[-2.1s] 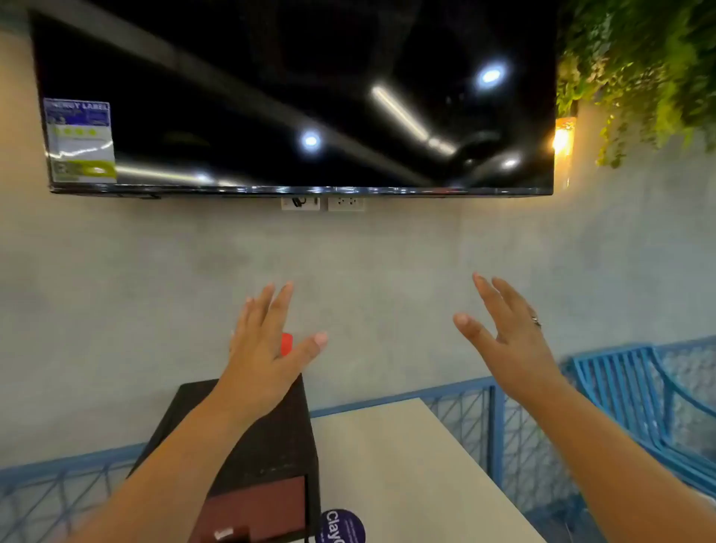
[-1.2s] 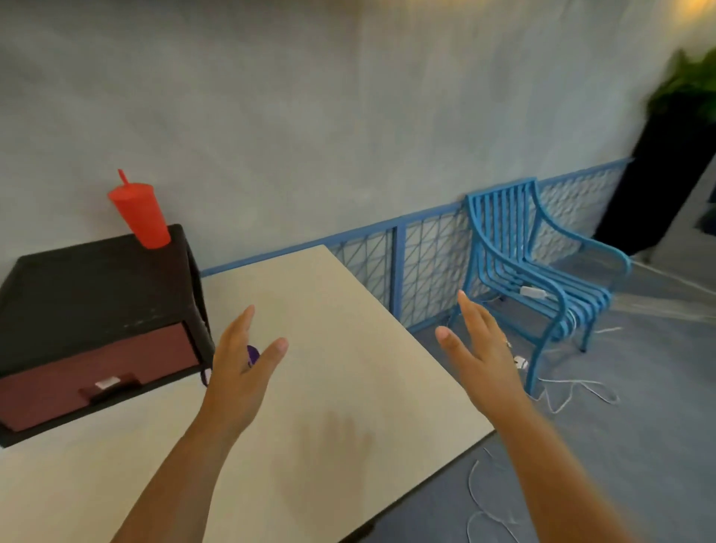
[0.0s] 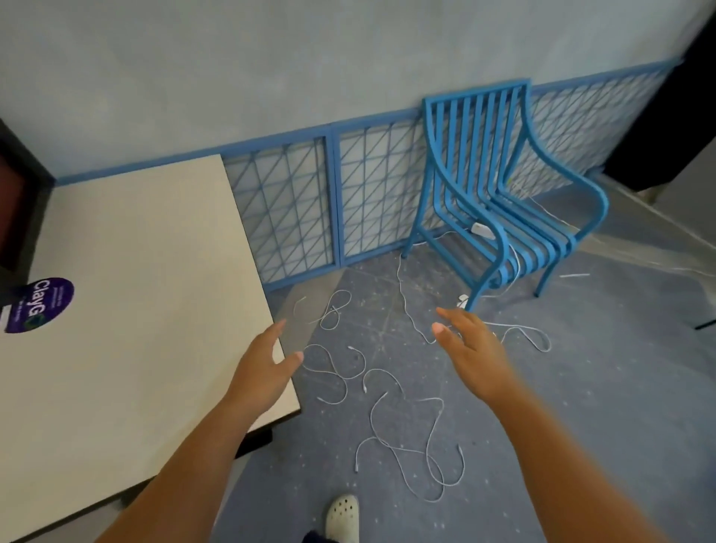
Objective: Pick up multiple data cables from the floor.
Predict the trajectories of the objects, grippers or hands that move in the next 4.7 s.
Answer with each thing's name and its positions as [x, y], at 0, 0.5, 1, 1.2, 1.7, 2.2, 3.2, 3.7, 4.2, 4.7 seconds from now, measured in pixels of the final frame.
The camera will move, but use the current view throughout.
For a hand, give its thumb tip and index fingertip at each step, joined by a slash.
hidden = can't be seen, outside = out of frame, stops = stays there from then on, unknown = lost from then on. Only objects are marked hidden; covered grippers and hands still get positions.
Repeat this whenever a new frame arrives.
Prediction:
left hand: [301, 351]/[286, 317] [342, 296]/[328, 279] [427, 295]/[405, 289] [449, 307]/[425, 302] [497, 375]/[471, 364] [500, 438]/[478, 430] [443, 464]/[441, 464] [462, 461]/[461, 466] [455, 445]/[450, 447] [448, 411]/[448, 412]
right hand: [434, 323]/[434, 307] [442, 291]/[439, 287] [508, 266]/[496, 266] [516, 269]/[502, 268] [541, 322]/[524, 319] [527, 371]/[514, 367] [462, 428]/[452, 422] [463, 434]/[455, 430] [462, 426]/[454, 422] [448, 403]/[443, 408]

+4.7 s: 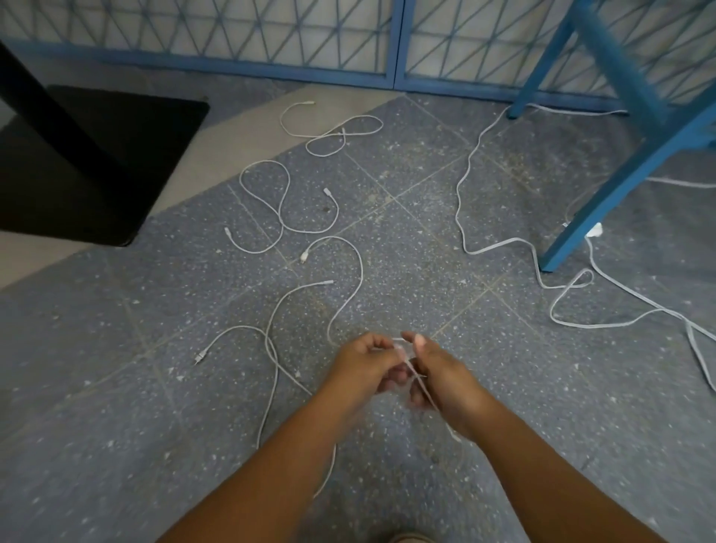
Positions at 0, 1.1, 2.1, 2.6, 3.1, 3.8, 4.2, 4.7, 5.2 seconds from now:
white data cable: [364, 336] [335, 356] [321, 352] [391, 353] [392, 369] [344, 195] [317, 190] [355, 165] [371, 156]
white data cable: [262, 431] [278, 490] [289, 378] hidden hidden hidden [25, 176] [328, 123] [352, 98]
left hand: [402, 354]/[399, 353] [235, 333]/[224, 325] [257, 283]/[259, 277] [358, 189]/[376, 250] [399, 110]/[383, 192] [260, 259]/[254, 319] [272, 257]/[282, 255] [346, 210]/[344, 208] [341, 169]/[348, 180]
right hand: [410, 336]/[392, 339] [396, 300]/[398, 322] [403, 282]/[400, 301] [378, 126]/[342, 133] [353, 45]/[225, 106] unknown

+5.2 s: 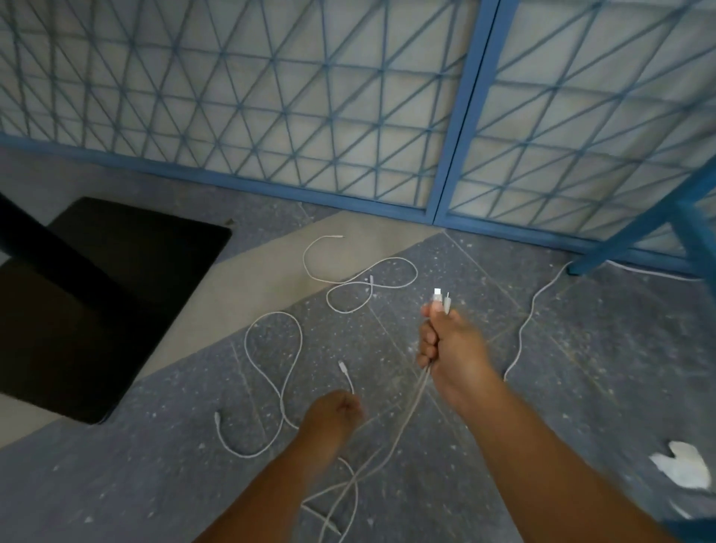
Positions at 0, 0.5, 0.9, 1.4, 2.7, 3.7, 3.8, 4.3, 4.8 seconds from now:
white data cable: [392, 453] [385, 468] [392, 493] [387, 498] hidden hidden hidden hidden hidden
white data cable: [364, 470] [349, 478] [351, 499] [346, 506] hidden hidden hidden hidden hidden
white data cable: [280, 392] [280, 392] [280, 392] [254, 380] hidden hidden hidden hidden hidden
bundle of white data cables: hidden hidden hidden hidden [397, 432] [400, 293] [412, 288] [408, 319] [406, 322]
left hand: [354, 397]/[362, 409] [332, 392]/[332, 393] [324, 420]/[327, 412] [346, 403]/[358, 405] [405, 420]/[390, 469] [331, 320]/[327, 326] [344, 325]/[345, 330] [370, 326]/[377, 329] [354, 308]/[351, 306]
right hand: [431, 301]/[420, 314] [429, 323]/[417, 337] [441, 354]/[426, 367] [431, 352]/[428, 364] [413, 291]/[414, 342] [538, 165]/[531, 193] [510, 182]/[505, 205] [478, 216]/[473, 231] [466, 245]/[461, 256]

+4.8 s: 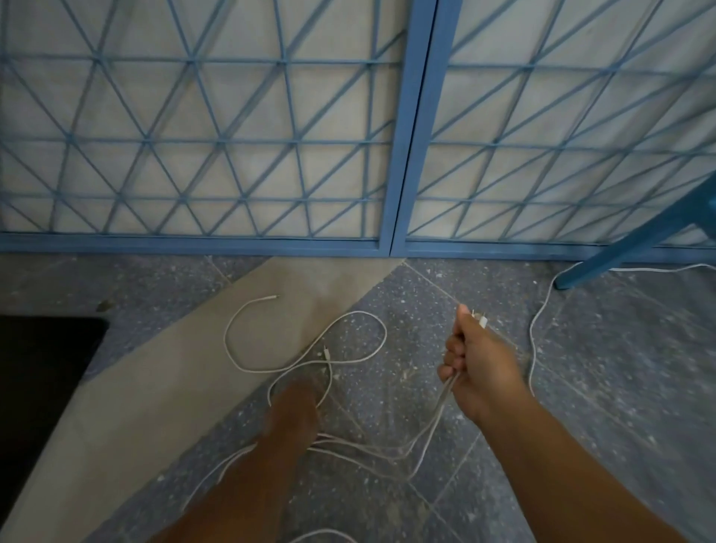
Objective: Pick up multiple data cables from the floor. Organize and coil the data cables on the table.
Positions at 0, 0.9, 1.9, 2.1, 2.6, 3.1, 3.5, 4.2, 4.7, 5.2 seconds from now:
white data cable: [308, 358] [329, 396] hidden hidden hidden hidden hidden hidden hidden hidden
bundle of white data cables: [397, 457] [402, 492] hidden hidden hidden hidden hidden hidden hidden hidden
left hand: [311, 403]/[306, 395] [347, 372]/[364, 361] unknown
right hand: [456, 307]/[456, 330] [427, 330]/[415, 344] unknown

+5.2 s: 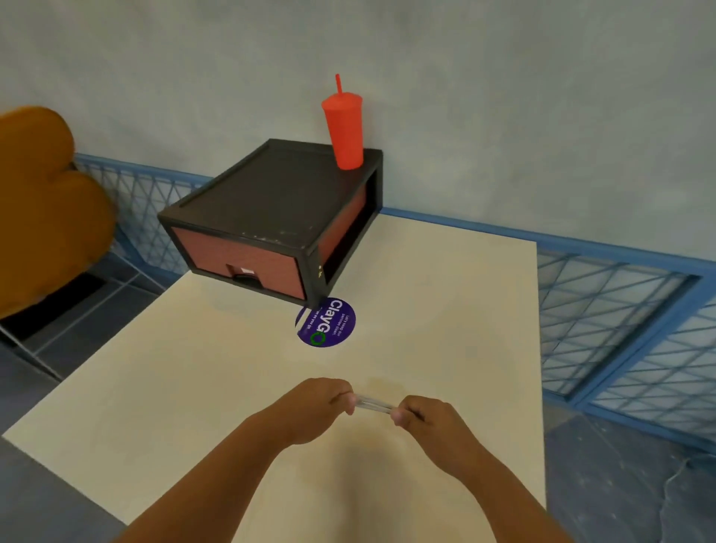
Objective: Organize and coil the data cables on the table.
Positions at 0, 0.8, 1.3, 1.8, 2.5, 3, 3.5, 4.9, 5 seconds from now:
bundle of white data cables: [378, 405] [295, 367] [272, 372] [282, 377] [277, 379] [275, 378] [293, 382] [254, 357] [256, 359]
left hand: [352, 388]/[350, 409] [265, 345]/[251, 358] [228, 347]/[214, 358] [194, 333]/[202, 339] [164, 325]/[162, 333] [157, 320]/[148, 332] [184, 341]/[206, 321] [224, 341]/[204, 349] [224, 343]/[204, 351]
right hand: [391, 408]/[403, 430] [295, 362]/[303, 378] [282, 372]/[294, 384] [312, 391]/[322, 403] [334, 402]/[344, 417] [339, 403]/[349, 416] [325, 406]/[338, 414] [312, 387]/[321, 391] [318, 391]/[325, 396]

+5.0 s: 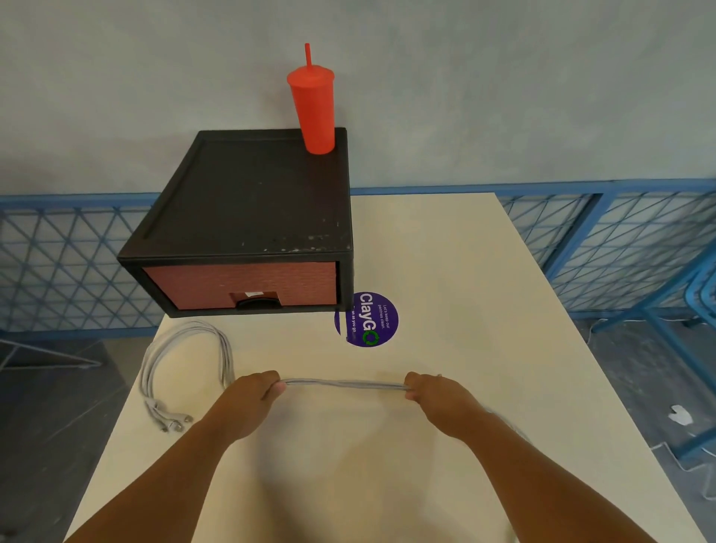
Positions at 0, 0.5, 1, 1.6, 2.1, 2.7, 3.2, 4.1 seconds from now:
bundle of white data cables: [330, 383] [345, 379] [357, 386] [364, 391] [353, 392] [233, 411] [222, 422] [381, 400]
left hand: [283, 381]/[271, 399] [264, 380]/[255, 398] [267, 384]/[262, 401] [276, 385]/[276, 390] [280, 384]/[257, 361] [444, 316]/[455, 342] [421, 345]/[427, 353] [324, 222]/[360, 247]
right hand: [410, 387]/[412, 389] [488, 390]/[496, 404] [511, 390]/[519, 402] [508, 374]/[525, 381] [510, 374]/[523, 392] [460, 350]/[462, 354] [413, 371]/[410, 351] [420, 283]/[420, 302]

